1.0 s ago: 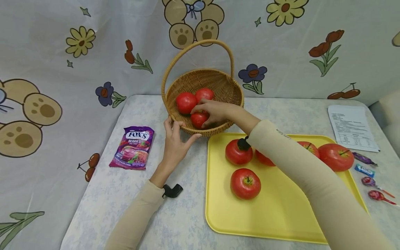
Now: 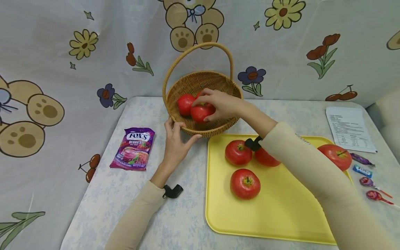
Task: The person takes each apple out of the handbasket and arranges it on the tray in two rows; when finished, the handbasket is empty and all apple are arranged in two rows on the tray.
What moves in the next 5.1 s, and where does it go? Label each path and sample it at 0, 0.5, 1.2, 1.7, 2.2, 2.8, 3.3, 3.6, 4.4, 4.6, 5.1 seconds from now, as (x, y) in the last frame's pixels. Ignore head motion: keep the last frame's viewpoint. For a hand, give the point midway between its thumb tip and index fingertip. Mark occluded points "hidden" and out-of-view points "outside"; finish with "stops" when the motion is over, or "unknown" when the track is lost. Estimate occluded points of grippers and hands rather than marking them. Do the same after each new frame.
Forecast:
red apple: (202, 112) (225, 109) (274, 153) (281, 179) (277, 183) stops
right hand: (201, 114) (227, 114) (276, 164) (284, 189) (277, 192) (278, 192) (278, 192) (281, 189) (265, 157) (256, 144) (235, 119)

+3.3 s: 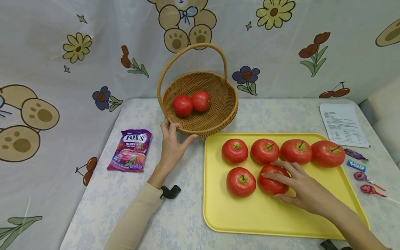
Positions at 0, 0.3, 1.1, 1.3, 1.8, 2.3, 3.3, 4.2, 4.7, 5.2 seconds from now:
red apple: (182, 106) (182, 106) (182, 106) (182, 106) (182, 106) (182, 106) (181, 106) (183, 108) (183, 112) (193, 104)
right hand: (274, 189) (277, 186) (259, 155) (250, 142) (230, 118) (203, 107) (178, 106) (181, 107) (180, 111) (190, 105)

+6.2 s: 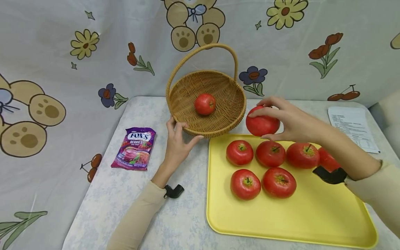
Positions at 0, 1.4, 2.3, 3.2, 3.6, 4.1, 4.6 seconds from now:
red apple: (262, 122) (318, 186) (315, 186) stops
right hand: (261, 129) (314, 195) (307, 195) (305, 178) (270, 141) (227, 115) (209, 107)

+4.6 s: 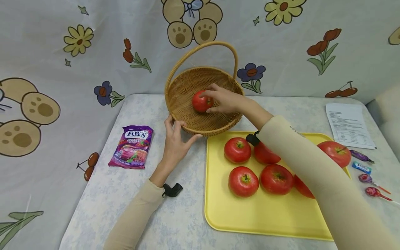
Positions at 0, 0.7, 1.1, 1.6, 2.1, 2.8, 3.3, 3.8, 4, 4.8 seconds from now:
red apple: (202, 101) (199, 101) (199, 101) (200, 101) (203, 98) (230, 103) (282, 123) (339, 161) (355, 176) (349, 188)
right hand: (206, 105) (199, 105) (198, 104) (198, 103) (201, 101) (230, 107) (283, 129) (341, 166) (356, 179) (345, 191)

